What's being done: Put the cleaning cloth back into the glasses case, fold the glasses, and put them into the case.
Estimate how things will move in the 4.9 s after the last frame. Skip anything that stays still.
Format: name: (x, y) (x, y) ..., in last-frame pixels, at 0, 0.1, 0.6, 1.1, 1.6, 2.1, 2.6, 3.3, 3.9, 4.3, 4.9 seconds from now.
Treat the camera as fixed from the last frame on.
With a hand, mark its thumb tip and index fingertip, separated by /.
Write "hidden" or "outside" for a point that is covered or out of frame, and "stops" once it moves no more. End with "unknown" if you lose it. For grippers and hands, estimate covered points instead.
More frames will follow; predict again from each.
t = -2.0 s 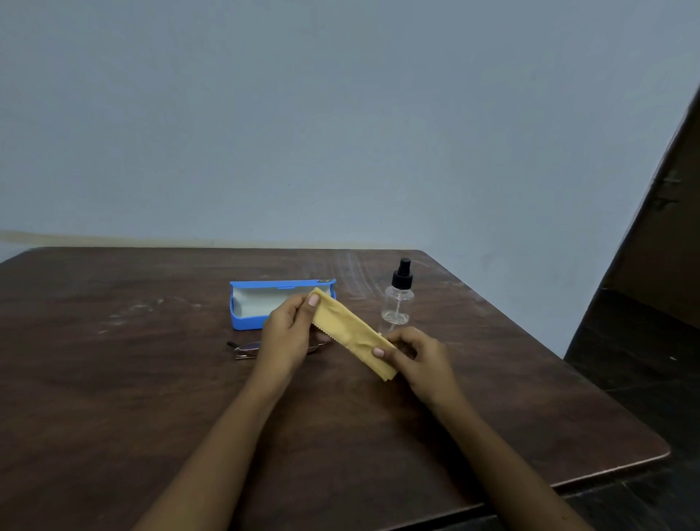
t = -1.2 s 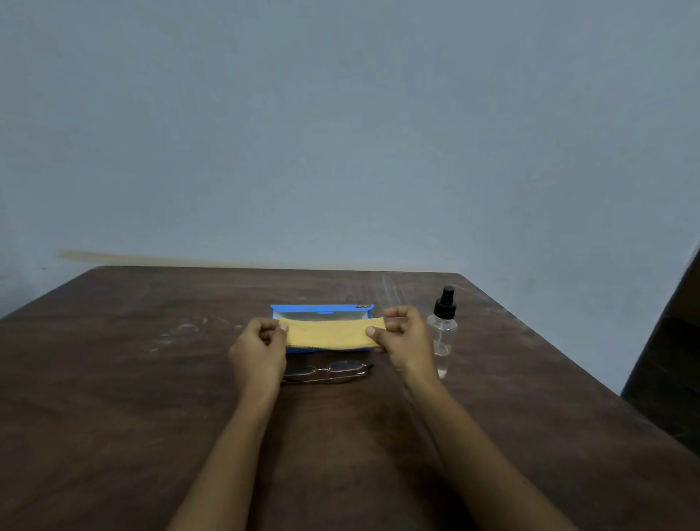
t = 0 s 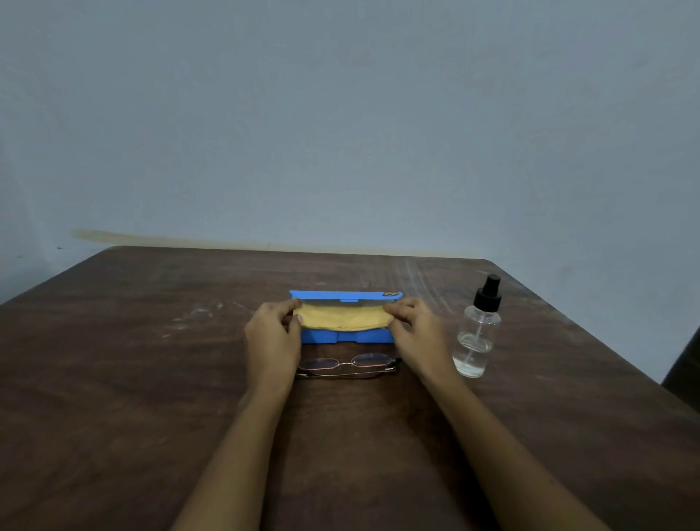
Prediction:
yellow cleaning cloth: (345, 317) (345, 316) (345, 319) (346, 324) (346, 324) (348, 326) (338, 348) stops
round metal-framed glasses: (346, 367) (346, 367) (346, 367) (346, 367) (346, 367) (346, 367) (346, 367) (348, 371) (346, 372) (348, 361) (359, 338)
left hand: (295, 312)/(292, 293) (293, 312)/(289, 292) (301, 317)/(298, 297) (298, 317)/(300, 302) (307, 310)/(303, 323) (303, 319)/(297, 312) (287, 332)/(296, 324) (294, 364)/(292, 362) (288, 361)/(286, 366) (294, 355)/(292, 370) (306, 348)/(305, 358)
right hand: (393, 316)/(385, 300) (388, 317)/(385, 298) (384, 323)/(380, 310) (385, 319)/(376, 309) (380, 307)/(375, 307) (388, 310)/(381, 301) (403, 331)/(384, 323) (404, 354)/(396, 341) (399, 360)/(393, 343) (405, 348)/(399, 333) (352, 349)/(349, 356)

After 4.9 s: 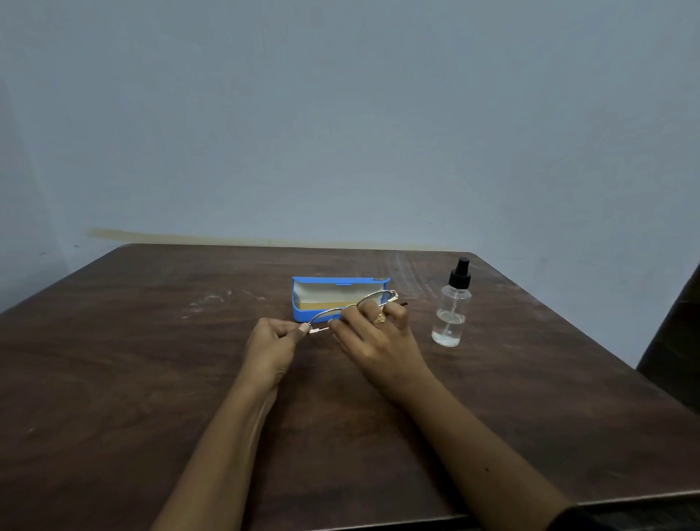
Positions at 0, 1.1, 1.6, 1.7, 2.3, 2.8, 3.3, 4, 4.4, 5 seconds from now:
round metal-framed glasses: (352, 309) (368, 304) (382, 306) (383, 306) (360, 310) (346, 315) (340, 303) (342, 295) stops
left hand: (308, 322)/(308, 330) (307, 323)/(314, 304) (332, 340)/(339, 318) (333, 336)/(339, 317) (311, 323)/(315, 322) (296, 317)/(303, 310) (295, 302)/(298, 295) (304, 290)/(302, 285) (304, 287)/(299, 283) (304, 286)/(299, 291)
right hand: (346, 320)/(344, 326) (389, 294)/(381, 292) (396, 299)/(405, 293) (396, 302)/(405, 295) (388, 310)/(394, 295) (391, 316)/(387, 305) (381, 303)/(377, 294) (380, 296)/(377, 288) (377, 296)/(372, 289) (384, 293)/(370, 291)

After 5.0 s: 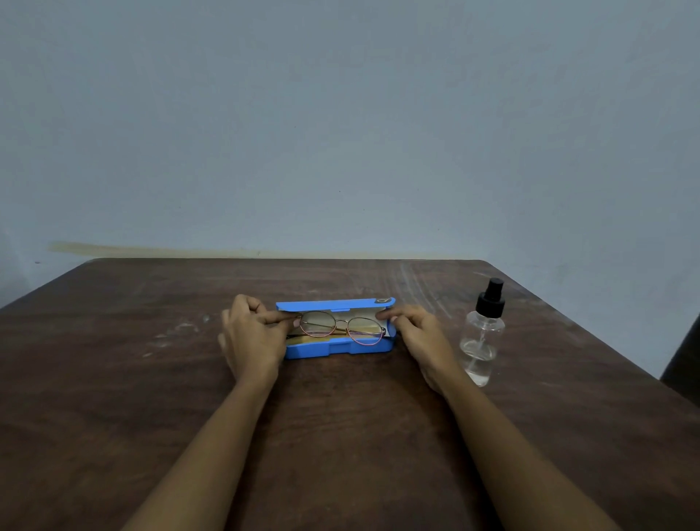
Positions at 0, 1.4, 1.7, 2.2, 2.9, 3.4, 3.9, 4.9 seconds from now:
left hand: (295, 313)/(288, 320) (293, 323)/(288, 317) (289, 323)/(291, 316) (262, 304)/(270, 314) (298, 309)/(294, 315) (304, 322)/(298, 299) (320, 332)/(311, 309) (308, 331)/(271, 311)
right hand: (392, 318)/(374, 317) (379, 325)/(376, 323) (379, 323)/(375, 321) (397, 305)/(394, 301) (370, 312)/(379, 309) (371, 325)/(367, 307) (372, 332)/(366, 311) (395, 322)/(399, 307)

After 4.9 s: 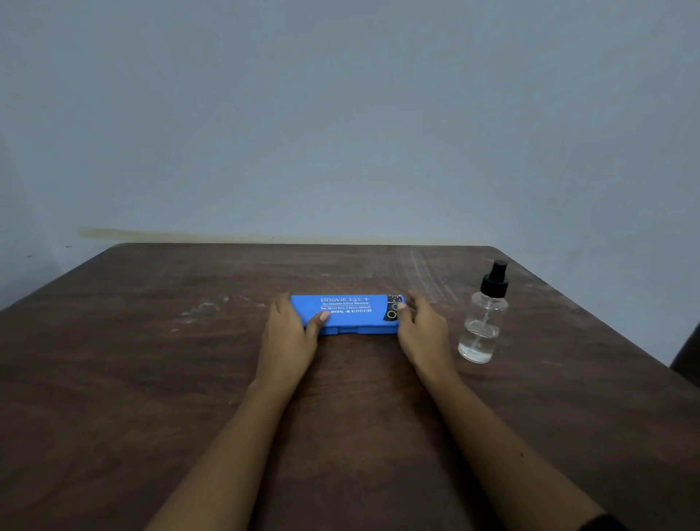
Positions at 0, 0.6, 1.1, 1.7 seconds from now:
blue glasses case: (347, 313) (359, 330) (365, 340) (363, 345)
left hand: (321, 309)/(286, 291) (318, 327)/(290, 304) (318, 342)/(297, 316) (318, 361)/(297, 314)
right hand: (402, 302)/(406, 289) (421, 328)/(414, 309) (432, 334)/(425, 315) (422, 359)/(418, 331)

